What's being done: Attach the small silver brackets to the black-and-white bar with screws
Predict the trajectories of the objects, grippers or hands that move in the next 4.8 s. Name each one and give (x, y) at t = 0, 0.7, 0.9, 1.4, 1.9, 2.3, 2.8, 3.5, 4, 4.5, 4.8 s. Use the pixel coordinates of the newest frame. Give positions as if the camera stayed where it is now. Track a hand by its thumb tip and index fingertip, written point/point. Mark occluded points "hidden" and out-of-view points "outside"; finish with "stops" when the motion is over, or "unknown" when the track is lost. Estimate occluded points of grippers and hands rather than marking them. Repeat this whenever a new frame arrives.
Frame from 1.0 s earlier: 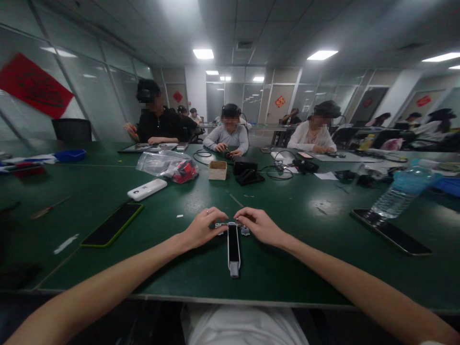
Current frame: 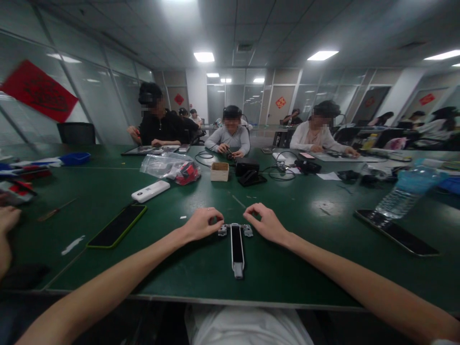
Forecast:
black-and-white bar: (237, 249) (237, 249) (237, 249) (237, 249) (237, 249) (237, 249) (237, 249) (267, 224) (335, 198) (327, 197) (327, 195)
left hand: (223, 223)/(224, 223) (224, 226)/(225, 227) (224, 227)/(225, 227) (226, 226)/(225, 227) (225, 227)/(225, 227) (222, 223)/(225, 226) (220, 218)/(224, 223) (218, 213)/(221, 215) (221, 219)/(224, 221) stops
right hand: (244, 214)/(245, 216) (246, 226)/(245, 227) (246, 226)/(245, 227) (246, 226)/(244, 227) (246, 226)/(244, 226) (246, 225)/(245, 226) (247, 221)/(246, 220) (256, 214)/(259, 206) (325, 190)/(332, 187) (323, 193)/(316, 187) (323, 193)/(319, 183)

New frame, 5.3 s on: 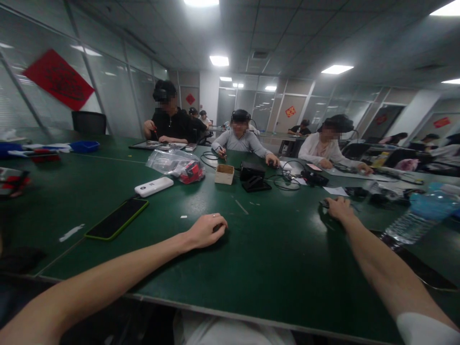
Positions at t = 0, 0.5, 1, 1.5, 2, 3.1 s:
black-and-white bar: (333, 212) (332, 211) (333, 212) (334, 211) (334, 210) (346, 214)
right hand: (329, 208)/(325, 200) (328, 208)/(324, 201) (329, 208)/(324, 200) (332, 208)/(327, 200) (330, 202)/(327, 202) (338, 202)/(339, 206)

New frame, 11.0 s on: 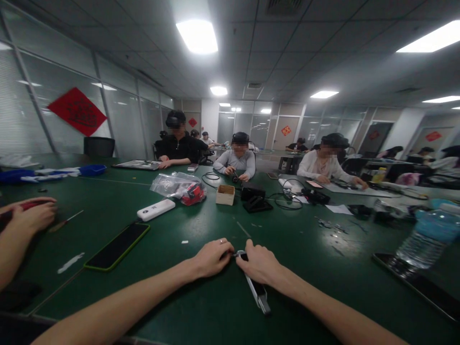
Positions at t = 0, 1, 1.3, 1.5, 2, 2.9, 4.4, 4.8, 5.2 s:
black-and-white bar: (254, 283) (237, 279) (237, 278) (241, 275) (242, 272) (246, 268) (241, 267) stops
bunch of small silver brackets and screws: (332, 227) (332, 227) (332, 227) (332, 227) (332, 227) (332, 227) (320, 218) (310, 228) (284, 242)
left hand: (229, 256)/(233, 256) (229, 251)/(231, 254) (228, 251)/(231, 254) (229, 250)/(230, 253) (233, 250)/(234, 252) (232, 247)/(233, 248) stops
right hand: (236, 255)/(245, 253) (246, 253)/(244, 257) (246, 252)/(243, 257) (246, 249)/(243, 253) (249, 249)/(247, 252) (250, 246)/(247, 249) (313, 216)/(318, 213) (300, 229)/(298, 222) (273, 254)/(265, 241)

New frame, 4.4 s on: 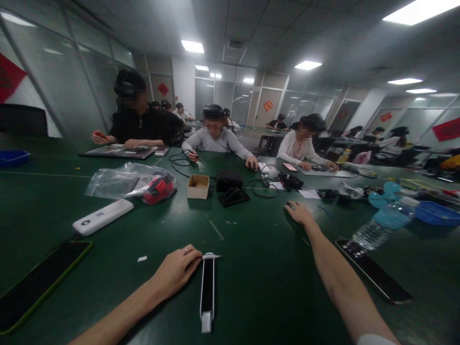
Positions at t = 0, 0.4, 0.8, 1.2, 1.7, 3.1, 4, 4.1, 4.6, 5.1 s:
bunch of small silver brackets and screws: (293, 209) (284, 227) (254, 281) (247, 298) stops
right hand: (287, 205)/(291, 201) (273, 222)/(272, 214) (244, 264)/(237, 247) (259, 242)/(256, 231) unknown

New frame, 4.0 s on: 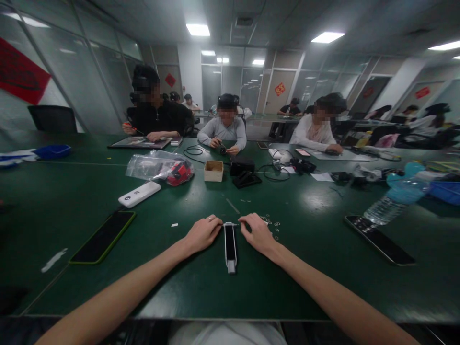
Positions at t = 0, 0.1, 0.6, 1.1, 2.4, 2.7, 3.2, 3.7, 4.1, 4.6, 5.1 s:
left hand: (220, 226)/(223, 227) (220, 226)/(223, 227) (220, 226)/(222, 227) (219, 226)/(222, 227) (220, 228)/(223, 226) (220, 228)/(223, 226) (220, 228)/(223, 224) (226, 239)/(228, 236) (225, 237)/(227, 237) (213, 225)/(213, 228) (217, 227)/(217, 228)
right hand: (243, 223)/(237, 222) (242, 224)/(236, 224) (239, 226)/(233, 225) (237, 226)/(233, 220) (268, 216)/(264, 216) (269, 216)/(267, 218) (260, 214)/(257, 216) (234, 238)/(228, 238) (231, 238)/(227, 238) (241, 227)/(236, 225) (239, 227)/(235, 227)

